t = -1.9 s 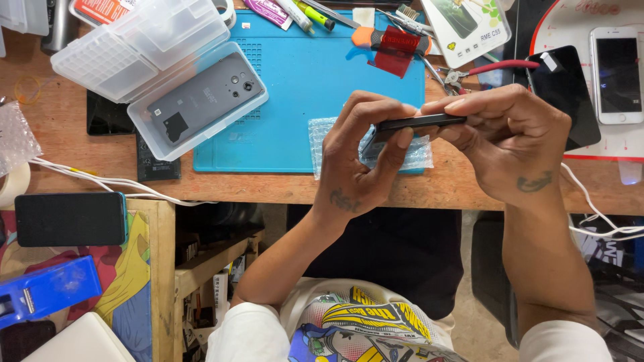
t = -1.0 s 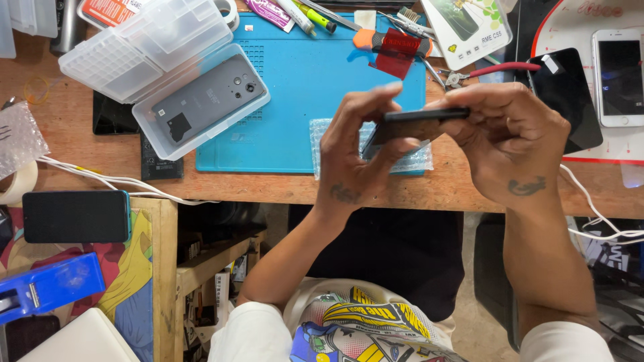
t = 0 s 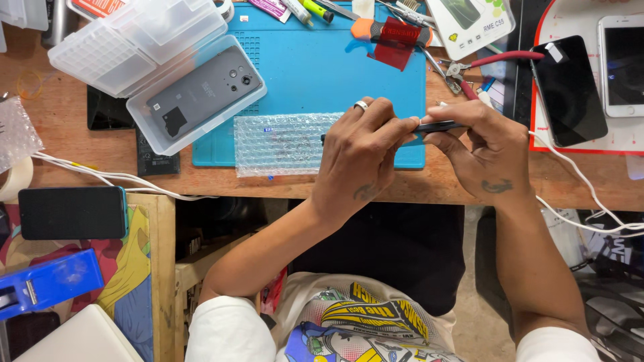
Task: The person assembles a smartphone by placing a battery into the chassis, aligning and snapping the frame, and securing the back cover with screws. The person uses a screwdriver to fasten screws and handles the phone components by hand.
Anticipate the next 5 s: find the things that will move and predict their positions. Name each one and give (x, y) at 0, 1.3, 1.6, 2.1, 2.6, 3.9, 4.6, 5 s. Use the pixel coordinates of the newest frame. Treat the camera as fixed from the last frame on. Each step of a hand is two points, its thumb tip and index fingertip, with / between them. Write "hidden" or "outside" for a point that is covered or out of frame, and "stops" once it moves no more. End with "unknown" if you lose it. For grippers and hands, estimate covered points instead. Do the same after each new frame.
black Oppo smartphone with open back: (402, 131) (380, 137) (372, 139) (370, 138) (368, 139) (370, 138) (370, 138) (404, 140)
left hand: (411, 135)/(414, 122) (325, 160)/(320, 145) (325, 161)/(321, 146) (324, 157)/(319, 144) (350, 153)/(344, 134) (332, 152)/(326, 141) (350, 151)/(340, 130) (394, 152)/(389, 131)
right hand: (428, 138)/(438, 113) (408, 140)/(409, 121) (357, 155)/(353, 135) (341, 149)/(334, 137) (359, 143)/(362, 127) (345, 150)/(335, 143) (397, 138)/(413, 121) (429, 154)/(445, 122)

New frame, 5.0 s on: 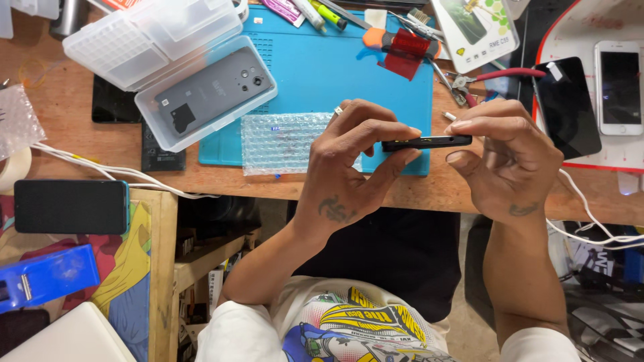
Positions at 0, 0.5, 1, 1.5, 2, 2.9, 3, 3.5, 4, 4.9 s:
black Oppo smartphone with open back: (427, 143) (447, 147) (445, 151) (446, 152) (477, 130) (413, 138) (412, 138) (396, 136) (387, 136) (381, 135)
left hand: (417, 154)/(414, 133) (429, 164)/(430, 132) (432, 155)/(439, 140) (427, 152)/(439, 148) (438, 145)/(439, 112) (402, 141)/(403, 126) (402, 140)/(403, 125) (387, 135)/(384, 124) (373, 141)/(367, 116) (344, 141)/(344, 123)
right hand: (449, 158)/(467, 127) (473, 154)/(488, 134) (453, 158)/(466, 134) (447, 164)/(461, 144) (522, 145)/(525, 121) (424, 138)/(431, 130) (423, 138)/(429, 131) (403, 140)/(411, 120) (397, 135)/(406, 122) (392, 138)/(404, 112)

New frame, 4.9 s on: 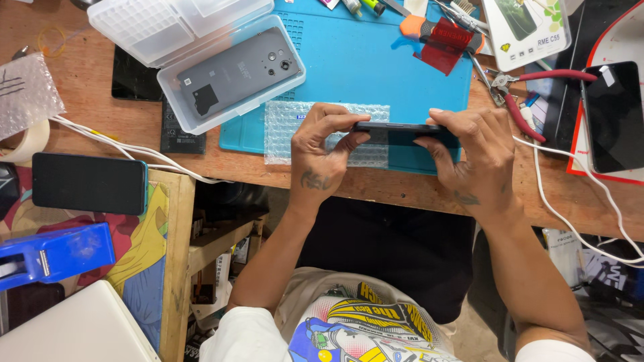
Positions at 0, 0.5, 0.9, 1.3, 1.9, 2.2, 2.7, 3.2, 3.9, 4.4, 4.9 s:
black Oppo smartphone with open back: (406, 134) (401, 133) (435, 133) (437, 153) (495, 142) (523, 149) (512, 172) (476, 140) (458, 127) (448, 119) (451, 113)
clear bubble wrap sleeve with small blue sticker: (327, 135) (327, 135) (327, 135) (327, 135) (330, 137) (357, 133) (406, 128) stops
left hand: (366, 137)/(369, 119) (369, 143)/(365, 109) (391, 142)/(379, 105) (405, 162)/(397, 120) (352, 152)/(347, 126) (382, 167)/(379, 142) (454, 144)/(455, 124) (430, 160)/(442, 142) (430, 145)/(430, 125) (398, 101)/(403, 101) (403, 96)/(404, 99)
right hand: (417, 137)/(434, 112) (419, 137)/(431, 119) (453, 134)/(470, 109) (448, 178)/(453, 125) (471, 197)/(495, 126) (520, 203)/(498, 131) (553, 208)/(472, 158) (439, 171)/(514, 129) (426, 155)/(496, 112) (414, 147)/(486, 102) (418, 147)/(489, 97)

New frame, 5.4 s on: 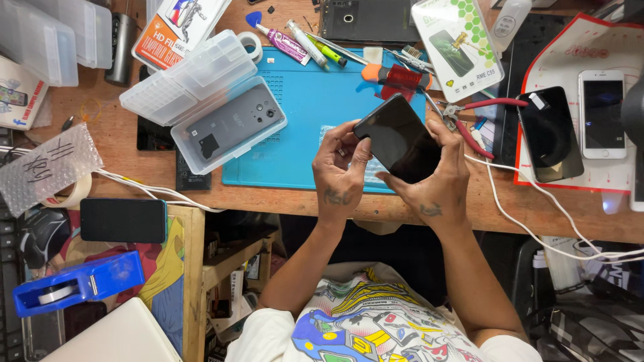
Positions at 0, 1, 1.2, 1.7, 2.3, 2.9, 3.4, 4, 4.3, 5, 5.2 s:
black Oppo smartphone with open back: (399, 140) (423, 122) (411, 116) (367, 135) (365, 144) (359, 142) (358, 148) stops
clear bubble wrap sleeve with small blue sticker: (369, 164) (362, 145) (368, 147) (360, 147) (354, 152) stops
gray phone back cover: (231, 125) (231, 125) (231, 125) (231, 125) (231, 125) (224, 127) (237, 125) (223, 114) (217, 101) (260, 88) (288, 83)
left hand: (370, 142)/(363, 124) (379, 172)/(375, 154) (363, 173)/(373, 167) (340, 174)/(340, 164) (295, 161)/(292, 156) (257, 132)/(257, 118) (257, 141)/(231, 102) (220, 105)/(219, 104) (203, 92)/(203, 94) (227, 68)/(230, 65) (255, 71)/(256, 67)
right hand: (378, 175)/(430, 124) (445, 147)/(464, 99) (437, 137)/(460, 87) (394, 134)/(388, 108) (375, 173)/(378, 145) (369, 176)/(383, 141) (352, 155)/(360, 121) (354, 144)/(363, 116) (351, 142)/(359, 115) (315, 118)/(315, 88) (304, 105)/(299, 86)

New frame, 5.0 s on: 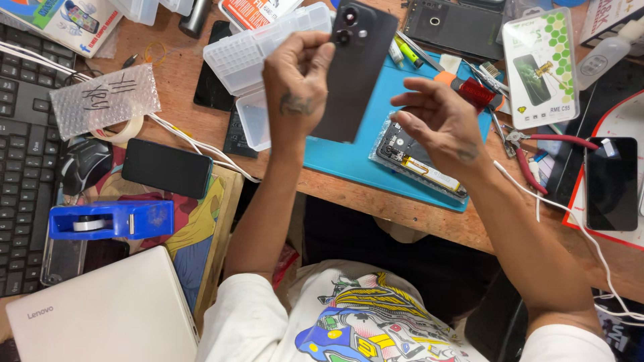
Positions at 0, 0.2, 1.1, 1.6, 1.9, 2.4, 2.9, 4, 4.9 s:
gray phone back cover: (354, 72) (384, 75) (430, 66) (417, 97) (410, 100) (426, 100) stops
small black SIM tray: (304, 115) (304, 115) (304, 115) (297, 115) (302, 116) (292, 101) (286, 91) (293, 103) (290, 100)
tiny white SIM card: (344, 107) (344, 107) (344, 107) (344, 107) (344, 107) hidden hidden (352, 107) (324, 109)
left hand: (331, 45)/(333, 42) (356, 54)/(357, 51) (300, 111)/(299, 98) (314, 122)/(310, 108) (316, 123)/(311, 113) (309, 104)/(302, 96) (300, 93)/(298, 82) (302, 92)/(299, 87) (297, 89)/(295, 87)
right hand: (401, 117)/(407, 86) (392, 101)/(389, 80) (459, 91)/(458, 82) (423, 126)/(426, 110) (412, 119)/(408, 100) (355, 108)/(345, 104) (351, 102)/(343, 103) (345, 103)/(345, 92) (333, 96)/(329, 92)

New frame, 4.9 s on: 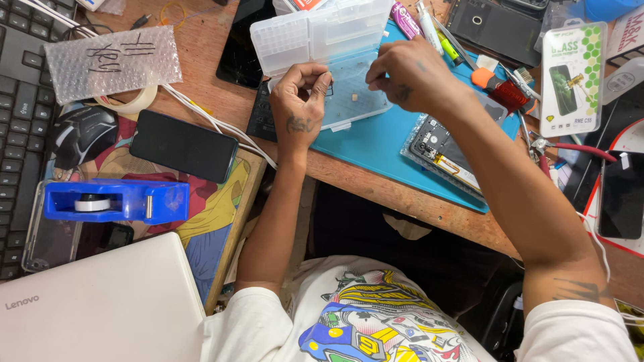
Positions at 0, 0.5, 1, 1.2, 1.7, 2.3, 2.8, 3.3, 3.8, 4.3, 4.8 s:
black Oppo smartphone with open back: (445, 156) (445, 156) (445, 156) (445, 156) (445, 156) (445, 156) (445, 156) (445, 156) (447, 153) (461, 149) (504, 166)
small black SIM tray: (329, 86) (332, 89) (340, 85) (370, 100) (413, 129) (432, 145) (426, 139) (414, 140) (408, 138) (408, 136) hidden
tiny white SIM card: (354, 98) hidden hidden hidden (425, 131) (435, 145) hidden hidden hidden hidden hidden
left hand: (330, 73)/(328, 71) (328, 73)/(321, 73) (335, 78)/(333, 76) (359, 102)/(359, 98) (402, 136)/(397, 130) (434, 157)/(435, 138) (426, 134)/(425, 135) (411, 134)/(411, 137) (407, 134)/(405, 136) (408, 132)/(407, 133) (473, 128)/(470, 124)
right hand: (366, 85)/(362, 79) (352, 98)/(358, 96) (370, 95)/(380, 90) (387, 102)/(396, 95) (429, 142)/(427, 126) (444, 155)/(442, 141) (570, 232)/(511, 227) outside (450, 183)/(471, 140) (467, 186)/(486, 136) (566, 169)/(504, 155)

